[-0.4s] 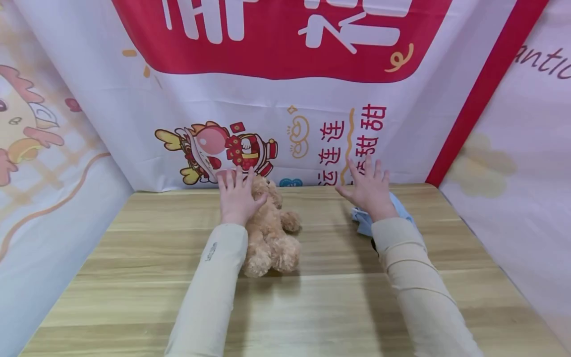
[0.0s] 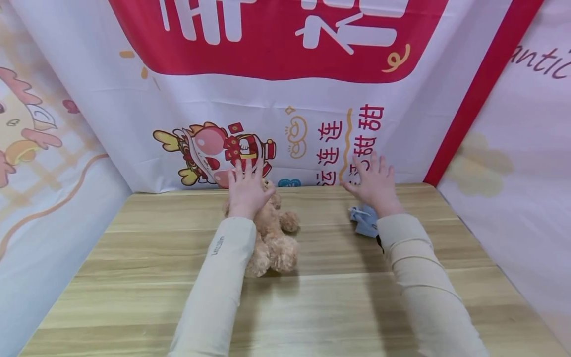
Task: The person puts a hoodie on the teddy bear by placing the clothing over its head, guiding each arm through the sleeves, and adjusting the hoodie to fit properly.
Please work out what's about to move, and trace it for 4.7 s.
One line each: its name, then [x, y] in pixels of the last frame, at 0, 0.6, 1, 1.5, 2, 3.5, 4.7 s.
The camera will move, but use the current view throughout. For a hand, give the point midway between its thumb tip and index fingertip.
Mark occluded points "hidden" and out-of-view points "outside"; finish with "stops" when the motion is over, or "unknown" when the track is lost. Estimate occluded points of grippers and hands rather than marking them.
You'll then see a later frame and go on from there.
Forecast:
small light blue hoodie: [368, 220] [368, 220] [368, 220] [368, 220] [389, 214] [378, 223] [372, 225]
left hand: [266, 171] [298, 169] [329, 184] [351, 219] [360, 225] [354, 234] [345, 235]
right hand: [343, 169] [384, 176] [404, 191] [406, 214] [394, 221] [384, 224] [376, 227]

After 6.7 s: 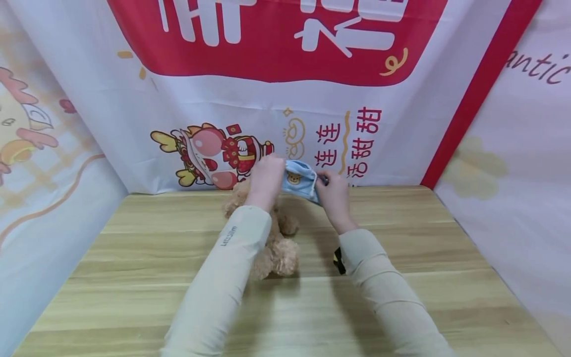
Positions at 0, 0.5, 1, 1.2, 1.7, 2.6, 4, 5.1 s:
tan teddy bear: [275, 238] [275, 238] [275, 238] [253, 230] [251, 231] [277, 231] [304, 234] [305, 231]
small light blue hoodie: [301, 180] [269, 190] [259, 201] [256, 202] [253, 203] [275, 201] [303, 204] [302, 200]
left hand: [277, 165] [245, 176] [233, 194] [229, 196] [228, 203] [249, 206] [284, 211] [283, 212]
right hand: [312, 175] [283, 187] [272, 201] [269, 205] [267, 209] [290, 207] [318, 211] [315, 209]

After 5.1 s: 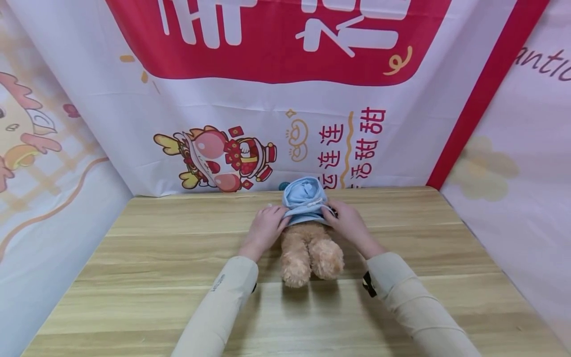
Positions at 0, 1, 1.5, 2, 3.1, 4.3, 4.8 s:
tan teddy bear: [308, 234] [309, 237] [308, 242] [310, 242] [311, 240] [304, 252] [301, 254]
small light blue hoodie: [305, 202] [306, 207] [311, 206] [316, 197] [313, 181] [309, 186] [307, 189]
left hand: [286, 214] [281, 218] [285, 209] [294, 197] [293, 182] [289, 190] [288, 193]
right hand: [319, 211] [322, 218] [330, 210] [336, 191] [325, 182] [317, 186] [318, 191]

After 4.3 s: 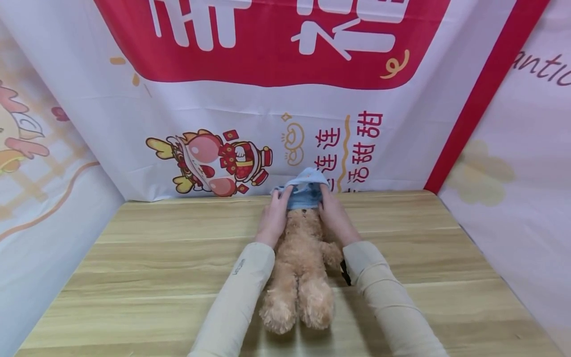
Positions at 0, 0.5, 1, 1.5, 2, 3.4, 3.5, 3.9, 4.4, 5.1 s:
small light blue hoodie: [305, 190] [304, 194] [303, 198] [301, 199] [301, 197] [300, 203] stops
left hand: [285, 195] [284, 198] [279, 205] [281, 205] [280, 203] [278, 213] [279, 214] [282, 220] [282, 225] [284, 221]
right hand: [314, 190] [315, 195] [315, 204] [313, 206] [317, 204] [318, 215] [317, 215] [313, 223] [312, 226] [310, 217]

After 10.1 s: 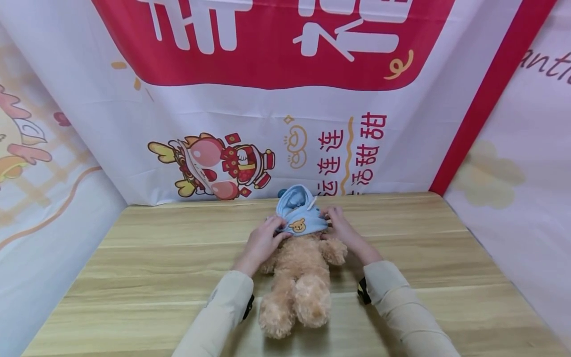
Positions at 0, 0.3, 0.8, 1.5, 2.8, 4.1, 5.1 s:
right hand: [316, 225] [313, 226] [316, 231] [313, 229] [319, 241] [317, 242] [318, 237]

